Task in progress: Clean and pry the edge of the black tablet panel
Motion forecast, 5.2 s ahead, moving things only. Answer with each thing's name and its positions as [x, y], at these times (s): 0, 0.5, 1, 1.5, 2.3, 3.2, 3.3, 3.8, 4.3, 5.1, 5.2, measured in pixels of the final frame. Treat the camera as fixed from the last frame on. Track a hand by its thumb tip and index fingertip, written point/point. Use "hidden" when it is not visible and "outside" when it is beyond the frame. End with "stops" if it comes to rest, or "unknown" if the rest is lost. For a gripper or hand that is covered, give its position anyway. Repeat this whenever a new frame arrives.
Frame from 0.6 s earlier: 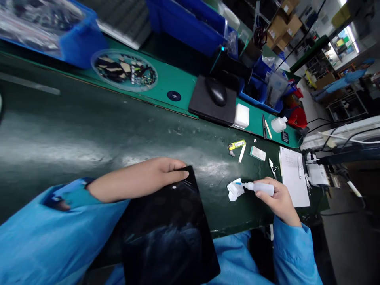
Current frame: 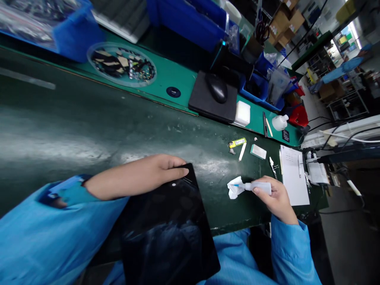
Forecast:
black tablet panel: [169, 228] [169, 227] [167, 213] [157, 227] [161, 236] [162, 240] [161, 240] [162, 241] [162, 243] stops
crumpled white wipe: [236, 188] [236, 188] [236, 188] [236, 188] [228, 179] [197, 165] [195, 169] [191, 166] [193, 167] [202, 172] [203, 171]
small squeeze bottle with blue nozzle: [259, 188] [259, 188] [279, 137] [261, 114] [257, 114] stops
left hand: [195, 172]/[186, 182] [194, 173]/[183, 183] [194, 171]/[184, 182] [193, 172]/[177, 180] [192, 184]/[186, 193] [192, 185]/[179, 189] [192, 185]/[178, 191] [188, 186]/[184, 191] [189, 186]/[184, 191] [189, 187]/[179, 192] [190, 186]/[180, 191]
right hand: [253, 188]/[252, 188] [253, 189]/[252, 187] [275, 139]/[273, 137] [261, 118]/[265, 115] [229, 178]/[231, 175] [211, 179]/[192, 173] [211, 177]/[193, 171] [199, 181]/[185, 177] [202, 181]/[190, 174] [208, 182]/[198, 176] [208, 182]/[198, 176]

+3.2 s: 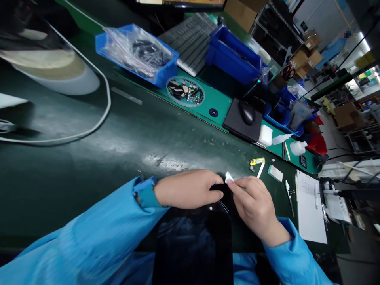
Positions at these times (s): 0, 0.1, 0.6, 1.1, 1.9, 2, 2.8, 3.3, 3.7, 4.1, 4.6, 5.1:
crumpled white wipe: [229, 178] [227, 181] [225, 178] [225, 180] [230, 185] stops
right hand: [237, 193]/[226, 185] [238, 191]/[227, 184] [230, 193]/[219, 187] [231, 194]/[221, 186] [235, 195]/[226, 188] [235, 196]/[226, 189] [235, 197]/[226, 187] stops

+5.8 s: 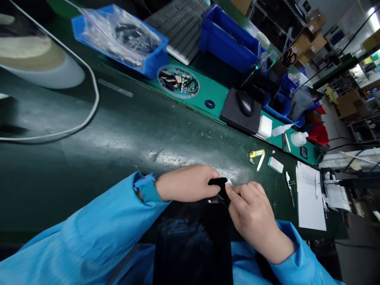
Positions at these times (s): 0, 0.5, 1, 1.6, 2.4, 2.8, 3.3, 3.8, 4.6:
crumpled white wipe: [229, 184] [229, 184] [228, 183] [229, 185] [235, 215] [238, 216] [237, 217] [230, 192] [228, 182]
left hand: [218, 190]/[210, 194] [218, 189]/[211, 194] [218, 189]/[209, 192] [218, 190]/[210, 193] [218, 193]/[209, 198] [220, 201]/[212, 203] [219, 202]/[213, 205] [220, 204]/[218, 204] [217, 199]/[209, 198]
right hand: [235, 195]/[224, 185] [235, 196]/[224, 187] [236, 195]/[225, 185] [236, 197]/[224, 188] [248, 209]/[234, 206] [249, 207]/[241, 209] [247, 208]/[239, 210] [243, 208]/[231, 198] [243, 196]/[230, 190]

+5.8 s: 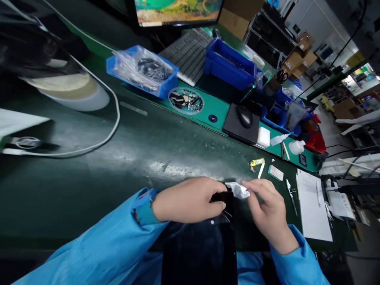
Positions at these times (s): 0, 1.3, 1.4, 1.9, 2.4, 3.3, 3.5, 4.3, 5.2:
black tablet panel: [199, 248] [204, 251] [205, 253] [218, 271] [235, 255] [243, 213] [243, 215] [251, 226] [247, 226]
crumpled white wipe: [239, 190] [251, 194] [251, 194] [251, 194] [246, 192] hidden hidden hidden [251, 192]
left hand: [222, 206]/[215, 209] [227, 207]/[219, 212] [228, 209]/[220, 214] [243, 221]/[231, 227] [250, 219]/[240, 225] [247, 195]/[238, 201] [247, 196]/[237, 202] [252, 203]/[243, 208] [251, 198]/[240, 203]
right hand: [250, 189]/[241, 184] [250, 216]/[245, 208] [245, 226]/[238, 218] [248, 237]/[242, 243] [248, 193]/[246, 187] [252, 199]/[250, 192] [251, 202]/[250, 194] [252, 203]/[257, 199] [251, 201]/[256, 208]

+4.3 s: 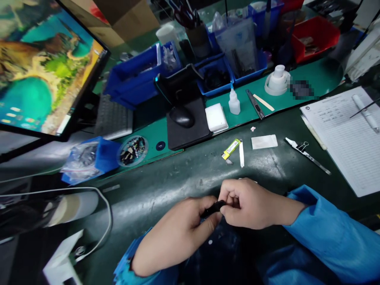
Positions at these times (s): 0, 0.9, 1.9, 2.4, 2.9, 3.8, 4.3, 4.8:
black tablet panel: [220, 252] [209, 258] [209, 257] [206, 263] [201, 262] [201, 261] [202, 264] [202, 265]
left hand: [221, 216]/[217, 225] [215, 212]/[209, 221] [207, 204]/[213, 199] [199, 213]/[204, 210] [203, 206]/[201, 211] [207, 205]/[212, 197] [206, 208]/[211, 201] [208, 206]/[209, 207]
right hand: [224, 213]/[226, 207] [215, 217]/[229, 219] [220, 213]/[237, 217] [220, 215]/[238, 218] [218, 213]/[236, 220] [218, 212]/[238, 217] [220, 213]/[240, 217] [222, 209]/[239, 218]

